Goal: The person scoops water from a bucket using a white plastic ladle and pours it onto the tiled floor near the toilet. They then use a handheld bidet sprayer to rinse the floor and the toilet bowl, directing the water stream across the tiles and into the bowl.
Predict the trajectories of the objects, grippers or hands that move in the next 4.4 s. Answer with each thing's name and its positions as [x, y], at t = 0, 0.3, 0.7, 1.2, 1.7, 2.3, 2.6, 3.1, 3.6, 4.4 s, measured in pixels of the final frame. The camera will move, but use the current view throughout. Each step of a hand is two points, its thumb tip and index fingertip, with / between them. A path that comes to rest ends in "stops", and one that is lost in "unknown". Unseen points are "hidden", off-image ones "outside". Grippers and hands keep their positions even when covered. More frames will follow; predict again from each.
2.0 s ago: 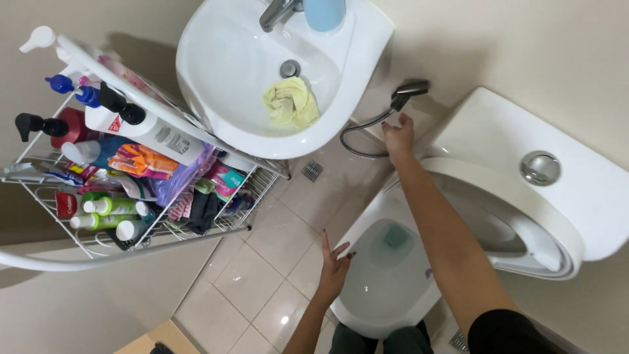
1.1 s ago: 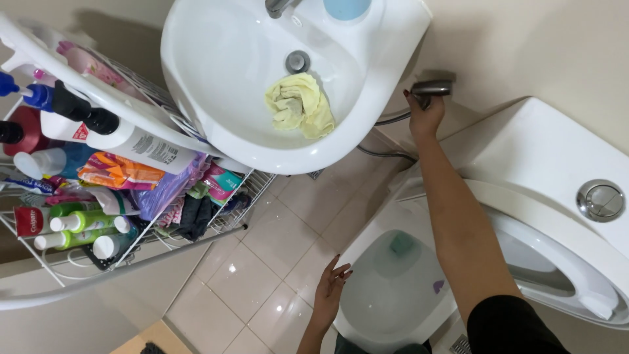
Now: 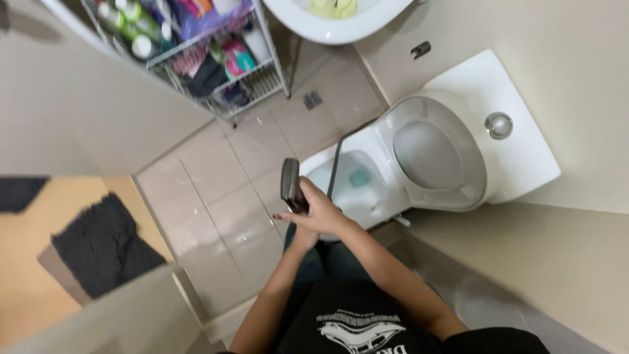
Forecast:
metal handheld bidet sprayer with hose: [293, 189] [273, 249] [244, 296] [224, 289] [230, 284] [224, 309] [246, 320] [259, 325] [278, 291] [254, 250]
left hand: [325, 214]/[325, 204] [328, 240]/[327, 228] [316, 263]/[313, 250] [277, 318]/[274, 308] [261, 324]/[258, 317] [296, 314]/[292, 307] [298, 323]/[293, 317] [306, 322]/[301, 316] [299, 315]/[292, 309] [295, 308]/[291, 301]
right hand: [284, 216]/[285, 184] [280, 268]/[279, 242] [271, 301]/[272, 280] [251, 286]/[267, 271] [259, 280]/[260, 267] [254, 298]/[256, 285] [273, 306]/[270, 295] [285, 311]/[292, 306] [294, 280]/[302, 276] [273, 252]/[276, 245]

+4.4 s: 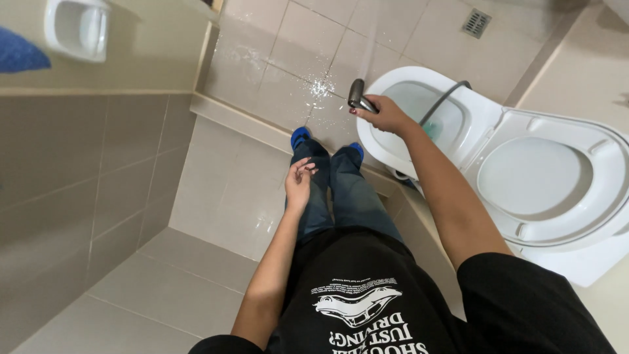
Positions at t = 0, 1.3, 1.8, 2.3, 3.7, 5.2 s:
metal handheld bidet sprayer with hose: [359, 97] [465, 90] [460, 103] [473, 117] [485, 137] [478, 125]
left hand: [306, 167]/[307, 159] [365, 144]/[371, 137] [438, 128]/[427, 97] [455, 148]/[451, 121] [472, 159]/[468, 136] [475, 157]/[460, 128]
right hand: [353, 115]/[355, 112] [449, 98]/[454, 94] [447, 114]/[447, 109] [461, 124]/[457, 122] [472, 143]/[468, 134] [471, 137]/[459, 124]

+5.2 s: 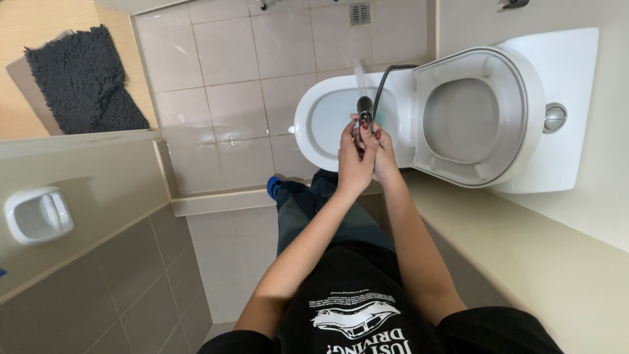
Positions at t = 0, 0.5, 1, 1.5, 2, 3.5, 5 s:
metal handheld bidet sprayer with hose: [365, 112] [346, 128] [338, 127] [308, 180] [290, 189] [290, 200] [242, 184]
left hand: [376, 139]/[354, 122] [370, 154]/[336, 136] [358, 152]/[326, 135] [336, 183]/[304, 180] [307, 190]/[299, 189] [308, 205]/[295, 193] [251, 184]/[250, 182]
right hand: [365, 125]/[353, 118] [350, 143]/[342, 139] [340, 145]/[334, 136] [320, 190]/[313, 189] [303, 199]/[297, 200] [307, 208]/[294, 198] [260, 193]/[252, 187]

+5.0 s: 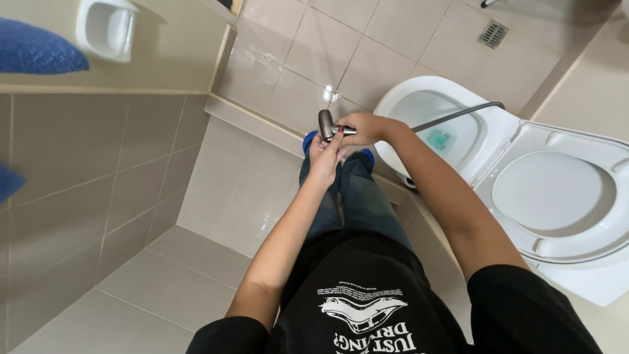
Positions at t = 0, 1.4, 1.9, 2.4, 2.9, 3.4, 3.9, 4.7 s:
metal handheld bidet sprayer with hose: [329, 127] [350, 162] [337, 141] [339, 120] [341, 118] [353, 114] [379, 131] [385, 119]
left hand: [339, 132]/[336, 129] [354, 167]/[355, 163] [340, 145]/[343, 141] [339, 125]/[341, 122] [342, 123]/[345, 121] [354, 119]/[355, 117] [379, 138]/[380, 135] [384, 125]/[386, 124]
right hand: [343, 146]/[336, 135] [355, 181]/[351, 165] [340, 158]/[342, 147] [339, 134]/[343, 124] [345, 135]/[345, 125] [353, 130]/[357, 121] [378, 147]/[380, 142] [383, 135]/[387, 130]

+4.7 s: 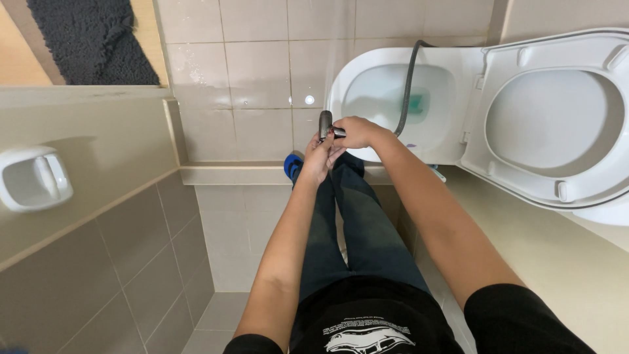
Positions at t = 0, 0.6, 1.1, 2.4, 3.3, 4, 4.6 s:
metal handheld bidet sprayer with hose: [328, 127] [334, 114] [350, 109] [395, 102] [377, 118] [387, 127] [399, 119]
left hand: [331, 133]/[334, 129] [336, 120]/[339, 117] [351, 116]/[353, 112] [393, 112]/[390, 90] [378, 130]/[372, 106] [388, 139]/[382, 115] [401, 133]/[389, 116]
right hand: [333, 145]/[336, 136] [337, 135]/[340, 126] [351, 127]/[353, 116] [386, 123]/[386, 110] [373, 141]/[370, 127] [378, 149]/[380, 133] [390, 143]/[392, 128]

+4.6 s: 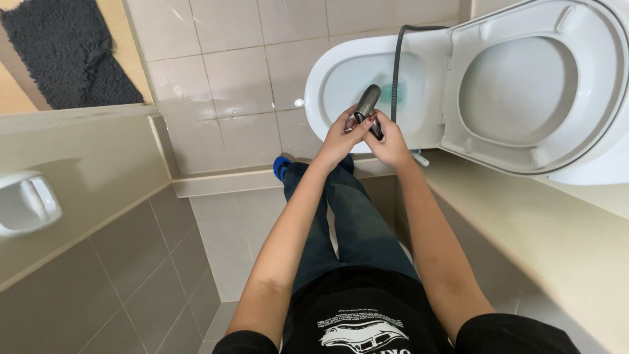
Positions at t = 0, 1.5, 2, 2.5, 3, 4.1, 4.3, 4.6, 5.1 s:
metal handheld bidet sprayer with hose: [368, 106] [367, 93] [370, 92] [373, 92] [381, 86] [384, 95] [385, 97] [378, 106] [392, 113]
left hand: [370, 120]/[360, 105] [362, 115]/[352, 96] [366, 114]/[359, 95] [369, 113]/[362, 95] [374, 108]/[368, 89] [379, 114]/[372, 95] [382, 116]/[373, 97] [378, 125]/[368, 103] [387, 134]/[383, 107]
right hand: [361, 131]/[361, 116] [367, 117]/[364, 100] [370, 116]/[367, 102] [372, 117]/[369, 102] [377, 111]/[376, 99] [380, 120]/[378, 109] [383, 120]/[380, 109] [379, 128]/[372, 115] [387, 139]/[385, 122]

